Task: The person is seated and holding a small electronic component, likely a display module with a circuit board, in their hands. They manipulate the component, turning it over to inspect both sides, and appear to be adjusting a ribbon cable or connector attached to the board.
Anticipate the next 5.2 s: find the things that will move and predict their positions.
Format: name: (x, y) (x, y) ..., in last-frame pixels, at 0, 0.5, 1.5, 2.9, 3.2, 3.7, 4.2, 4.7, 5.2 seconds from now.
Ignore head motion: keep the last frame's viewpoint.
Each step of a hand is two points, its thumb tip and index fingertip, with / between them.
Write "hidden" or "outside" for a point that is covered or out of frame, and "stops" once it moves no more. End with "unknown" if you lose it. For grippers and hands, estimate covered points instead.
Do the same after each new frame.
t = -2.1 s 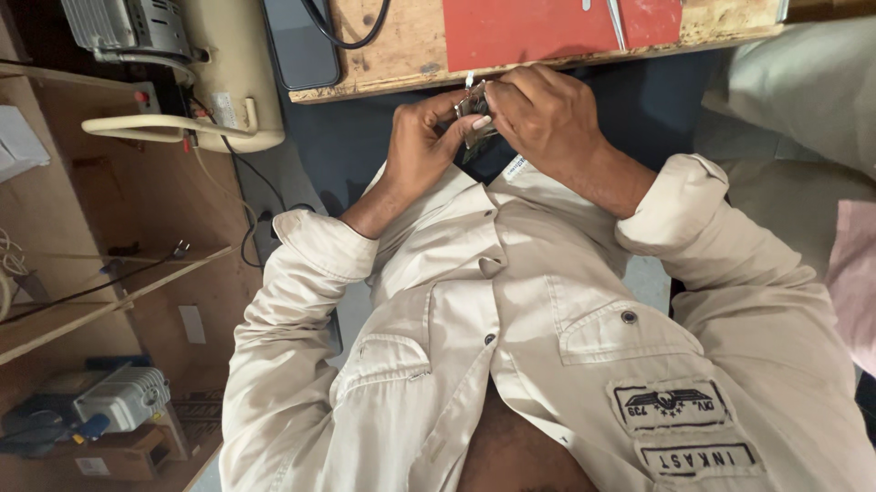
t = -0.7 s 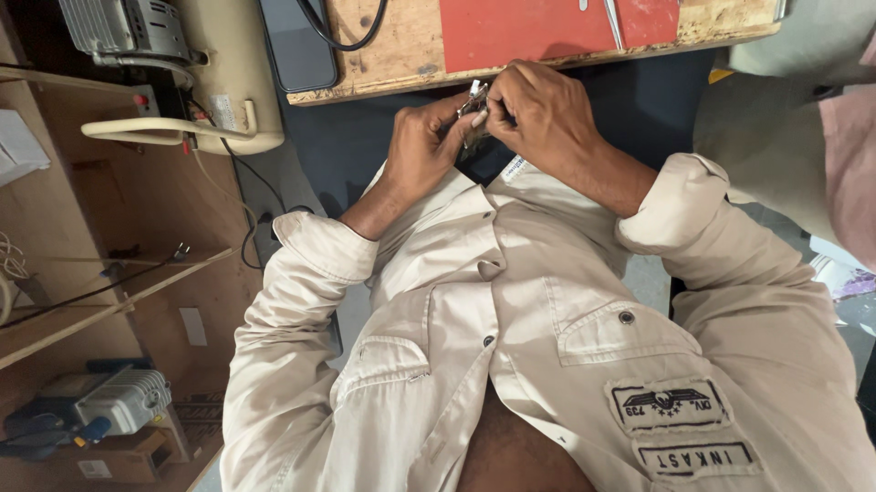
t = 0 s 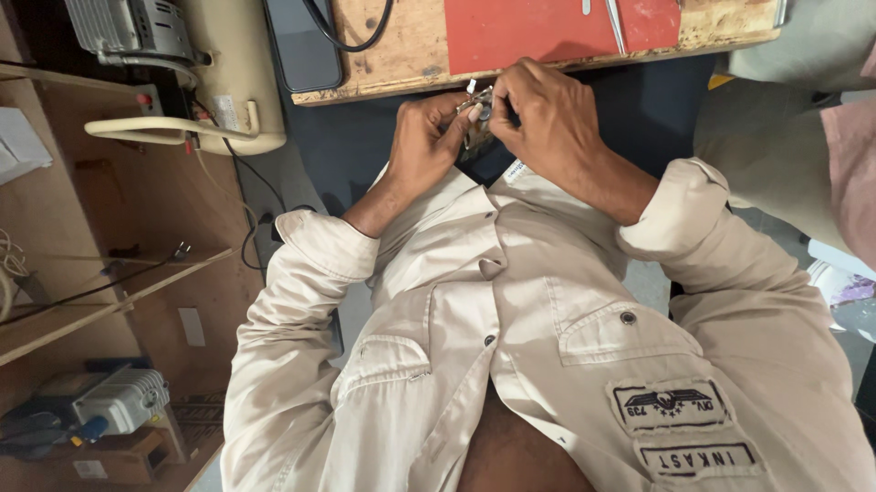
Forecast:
left hand: (472, 111)/(476, 106) (460, 105)/(466, 97) (464, 106)/(478, 98) (463, 107)/(463, 91) (461, 105)/(460, 93) (457, 103)/(461, 88) (454, 99)/(458, 83) (460, 103)/(468, 88) (459, 103)/(466, 87)
right hand: (496, 106)/(508, 99) (499, 89)/(498, 79) (490, 94)/(497, 96) (486, 110)/(495, 103) (484, 115)/(492, 106) (485, 113)/(493, 104) (482, 113)/(501, 79) (483, 114)/(490, 89) (487, 105)/(491, 73)

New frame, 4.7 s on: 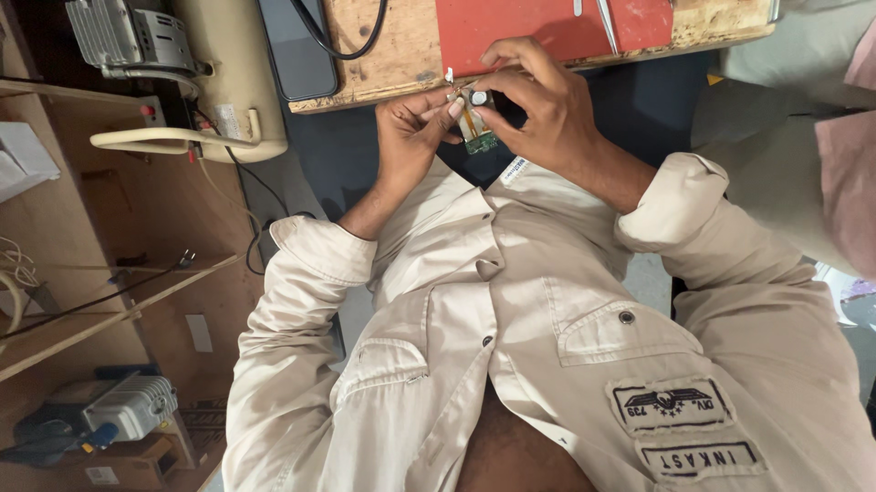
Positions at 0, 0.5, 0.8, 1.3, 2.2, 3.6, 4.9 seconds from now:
phone display module with attached green circuit board: (474, 123) (477, 121) (480, 120) (482, 128) (472, 115) (454, 91) (454, 84)
left hand: (457, 104)/(464, 89) (456, 104)/(462, 88) (459, 106)/(465, 89) (458, 104)/(466, 85) (465, 111)/(469, 103) (441, 95)/(429, 77) (439, 94)/(427, 90)
right hand: (479, 114)/(485, 89) (483, 105)/(485, 74) (490, 83)/(488, 81) (497, 80)/(492, 82) (507, 68)/(495, 70) (487, 97)/(487, 95) (468, 148)/(469, 99)

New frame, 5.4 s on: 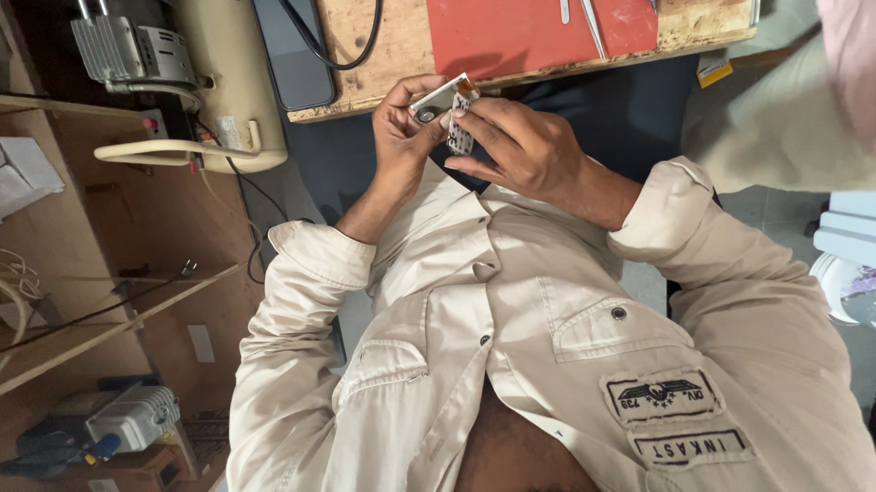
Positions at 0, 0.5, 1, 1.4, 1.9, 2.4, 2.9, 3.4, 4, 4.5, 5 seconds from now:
phone display module with attached green circuit board: (453, 104) (452, 90) (461, 88) (462, 88) (459, 93) (464, 112) (462, 118) (464, 114) (467, 124) stops
left hand: (448, 116)/(440, 86) (440, 106)/(442, 83) (438, 102)/(442, 97) (436, 101)/(441, 97) (442, 107)/(440, 92) (452, 111)/(442, 81) (449, 109)/(432, 72) (453, 114)/(450, 104) (461, 121)/(458, 108) (465, 132)/(461, 114) (463, 131)/(460, 114)
right hand: (452, 163)/(460, 112) (483, 110)/(483, 83) (492, 79)/(494, 80) (494, 78)/(495, 80) (492, 85)/(493, 51) (480, 113)/(471, 87) (477, 113)/(467, 98) (479, 110)/(474, 101) (491, 103)/(480, 73) (487, 95)/(480, 71) (489, 90)/(485, 80)

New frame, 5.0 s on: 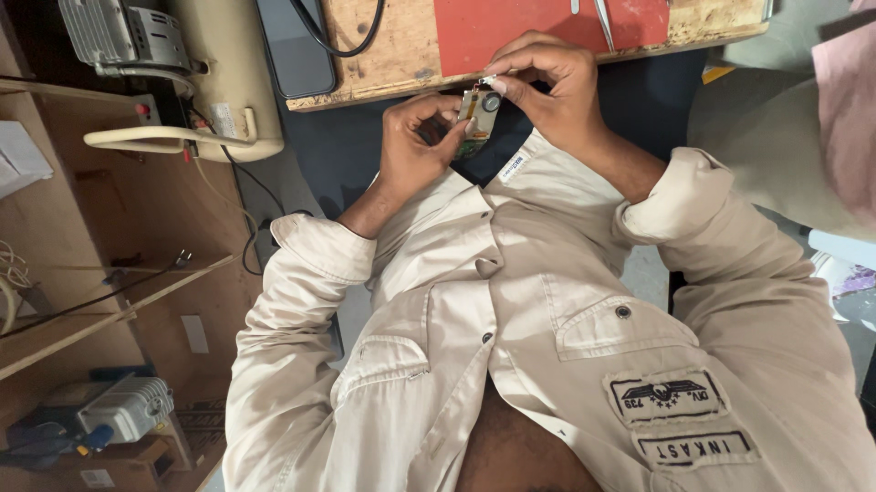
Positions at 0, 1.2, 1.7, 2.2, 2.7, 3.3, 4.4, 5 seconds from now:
phone display module with attached green circuit board: (476, 122) (476, 121) (475, 120) (467, 117) (470, 119) (467, 119) (483, 94) (484, 91)
left hand: (467, 123)/(464, 105) (467, 124)/(465, 107) (467, 123)/(466, 109) (460, 114)/(459, 102) (460, 109)/(461, 105) (457, 106)/(457, 107) (466, 124)/(471, 100) (464, 123)/(466, 104)
right hand: (495, 80)/(491, 71) (494, 82)/(490, 84) (491, 82)/(480, 74) (484, 101)/(478, 45) (483, 98)/(477, 48) (483, 100)/(477, 52) (506, 55)/(509, 15) (504, 55)/(511, 15)

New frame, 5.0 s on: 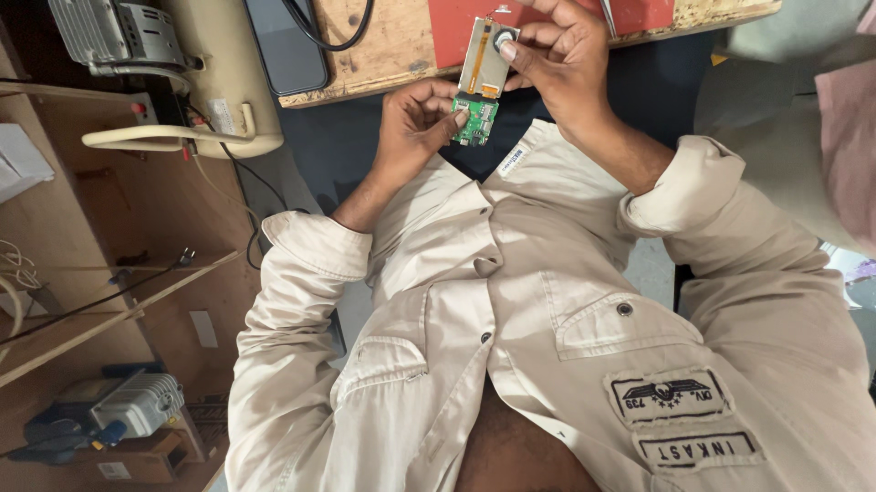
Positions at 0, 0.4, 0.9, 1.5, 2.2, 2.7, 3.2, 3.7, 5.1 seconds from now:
phone display module with attached green circuit board: (483, 82) (485, 75) (486, 75) (481, 81) (481, 74) (452, 71) (447, 76) (452, 82) (476, 123)
left hand: (464, 115)/(466, 95) (456, 103)/(445, 83) (457, 101)/(456, 88) (446, 101)/(448, 96) (460, 102)/(438, 70) (423, 88)/(415, 92) (424, 90)/(410, 108) (419, 93)/(407, 86) (483, 129)/(462, 140)
right hand: (504, 44)/(510, 1) (510, 39)/(517, 1) (508, 42)/(515, 0) (505, 50)/(513, 4) (512, 47)/(523, 7) (512, 59)/(508, 60) (521, 66)/(500, 59) (497, 74)/(501, 60) (484, 72)/(492, 29)

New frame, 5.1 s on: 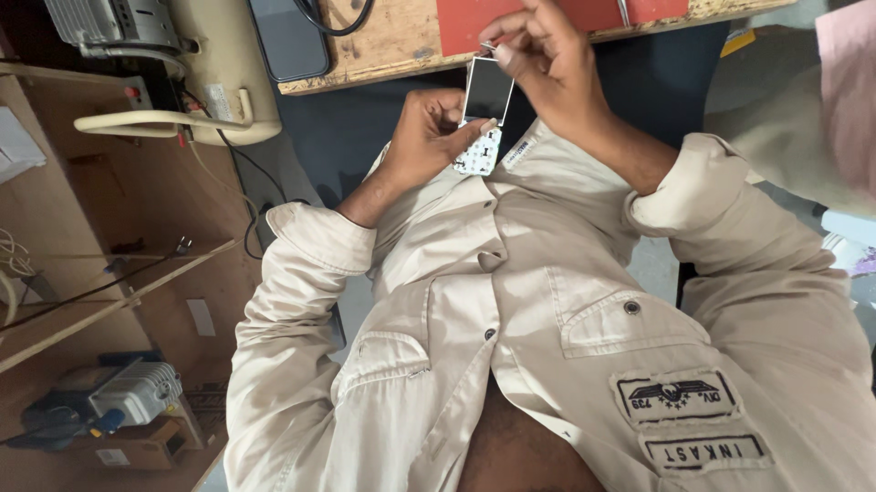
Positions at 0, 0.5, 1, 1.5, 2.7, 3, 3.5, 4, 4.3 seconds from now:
phone display module with attached green circuit board: (483, 115) (452, 73) (444, 69) (452, 60) (465, 61) stops
left hand: (490, 121)/(468, 132) (459, 82)/(462, 72) (452, 73)/(451, 70) (442, 66)/(456, 57) (448, 78)/(447, 36) (447, 82)/(446, 43) stops
right hand: (493, 62)/(503, 18) (505, 53)/(502, 69) (478, 104)/(485, 103) (490, 82)/(494, 81) (501, 57)/(502, 46) (493, 68)/(491, 65) (492, 66)/(490, 66) (492, 70)/(487, 68) (489, 75)/(486, 65)

